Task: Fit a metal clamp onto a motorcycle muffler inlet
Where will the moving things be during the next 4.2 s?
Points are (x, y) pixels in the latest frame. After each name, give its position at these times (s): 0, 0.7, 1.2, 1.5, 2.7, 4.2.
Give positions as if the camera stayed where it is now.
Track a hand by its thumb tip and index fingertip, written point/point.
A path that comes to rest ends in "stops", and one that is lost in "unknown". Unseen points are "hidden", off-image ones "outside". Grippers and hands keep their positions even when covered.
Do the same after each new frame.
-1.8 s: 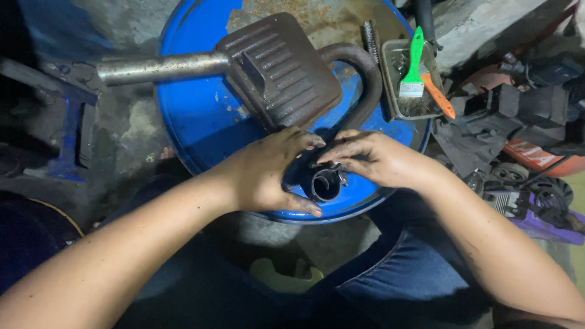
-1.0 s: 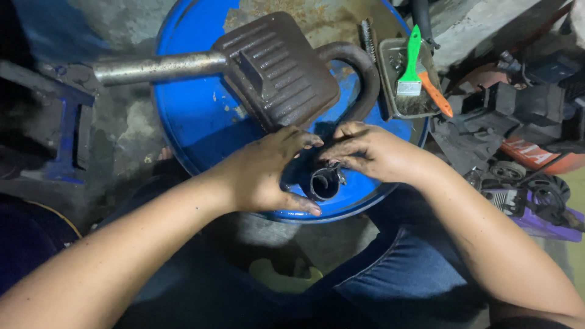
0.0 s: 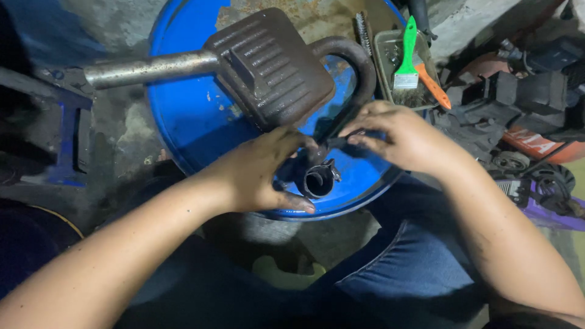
dark scouring pad: (336, 142) (357, 171) (379, 107) (404, 96) (324, 141) (312, 145)
right hand: (352, 143)/(343, 135) (367, 174)/(363, 164) (391, 118)/(393, 111) (409, 88)/(413, 82) (335, 141)/(332, 137) (321, 155)/(321, 150)

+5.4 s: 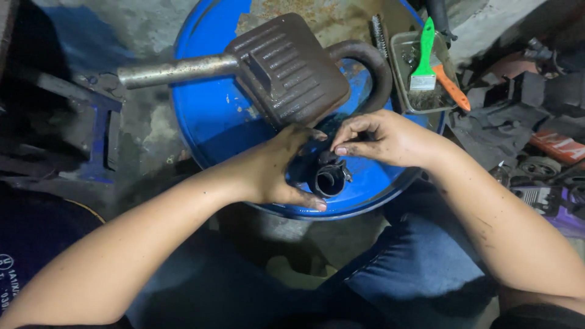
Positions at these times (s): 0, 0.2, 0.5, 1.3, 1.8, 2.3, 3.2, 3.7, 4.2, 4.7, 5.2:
dark scouring pad: (329, 141) (327, 143) (326, 142) (322, 145) (320, 147) (325, 141) (318, 147) (320, 145) (323, 142) (320, 145) (319, 147)
left hand: (323, 209)/(322, 137) (321, 209)/(321, 136) (320, 209)/(317, 132) (318, 209)/(316, 133) (319, 213)/(320, 130) (319, 208)/(321, 122) stops
right hand: (335, 154)/(333, 149) (331, 157)/(330, 152) (330, 157)/(327, 153) (328, 158)/(325, 153) (326, 159)/(324, 153) (333, 154)/(330, 149) (327, 161)/(324, 157) (328, 153)/(326, 149) (331, 153)/(327, 147) (328, 159)/(325, 154) (330, 157)/(324, 154)

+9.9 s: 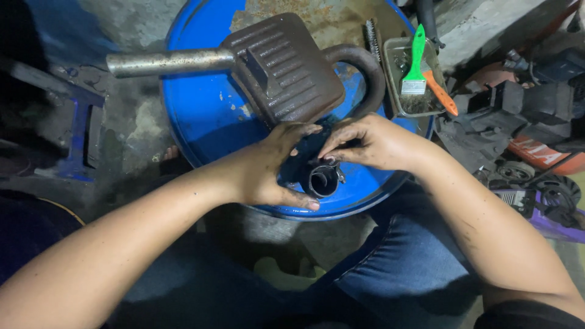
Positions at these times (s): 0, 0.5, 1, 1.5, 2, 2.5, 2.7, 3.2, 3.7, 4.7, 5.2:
left hand: (316, 212)/(317, 130) (317, 209)/(318, 127) (314, 209)/(316, 126) (317, 210)/(320, 126) (313, 213)/(311, 154) (317, 212)/(305, 161) (313, 211)/(306, 164) (315, 211)/(313, 167) (310, 208)/(308, 165) (315, 212)/(313, 168) (315, 210)/(313, 169)

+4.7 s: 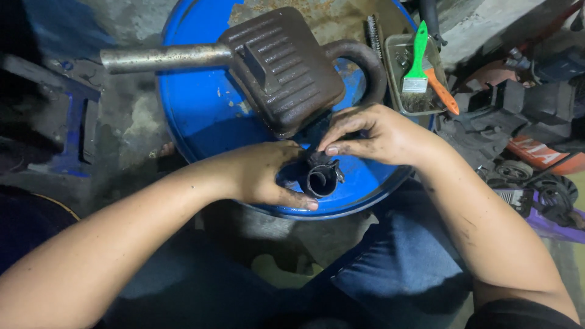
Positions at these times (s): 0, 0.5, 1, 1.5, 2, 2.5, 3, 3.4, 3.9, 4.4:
dark scouring pad: (318, 138) (318, 138) (356, 95) (407, 85) (373, 74) (324, 128) (319, 138) stops
left hand: (314, 211)/(312, 166) (314, 209)/(312, 167) (315, 213)/(314, 171) (313, 211)/(322, 163) (314, 208)/(319, 159) (314, 209)/(311, 163) (303, 205)/(308, 153) (307, 203)/(309, 155) (312, 208)/(312, 162) (309, 203)/(308, 162)
right hand: (325, 154)/(320, 151) (325, 154)/(321, 152) (374, 94)/(360, 81) (405, 83)/(409, 84) (389, 76)/(380, 67) (337, 138)/(334, 129) (326, 154)/(323, 148) (327, 156)/(323, 152) stops

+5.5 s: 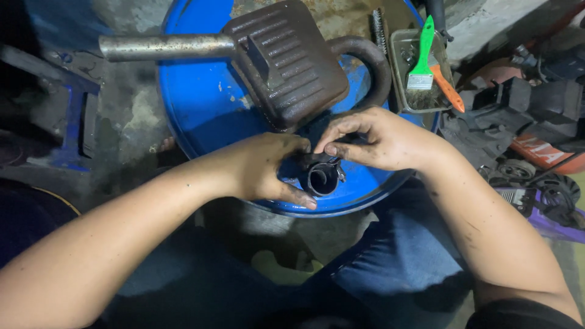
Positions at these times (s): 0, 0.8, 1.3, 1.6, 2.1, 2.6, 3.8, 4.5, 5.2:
dark scouring pad: (316, 139) (307, 142) (312, 133) (311, 137) (312, 133) (319, 132) (310, 144) (318, 133) (306, 147)
left hand: (308, 200)/(305, 160) (313, 203)/(311, 164) (314, 207)/(310, 162) (315, 206)/(311, 163) (312, 207)/(313, 165) (310, 206)/(309, 166) (309, 210)/(303, 168) (311, 207)/(308, 172) (309, 208)/(307, 172)
right hand: (322, 153)/(320, 152) (311, 154)/(314, 157) (318, 144)/(321, 150) (316, 151)/(320, 153) (319, 155)/(321, 156) (327, 152)/(332, 158) (316, 175)/(311, 157) (336, 154)/(327, 148) (314, 179)/(304, 160)

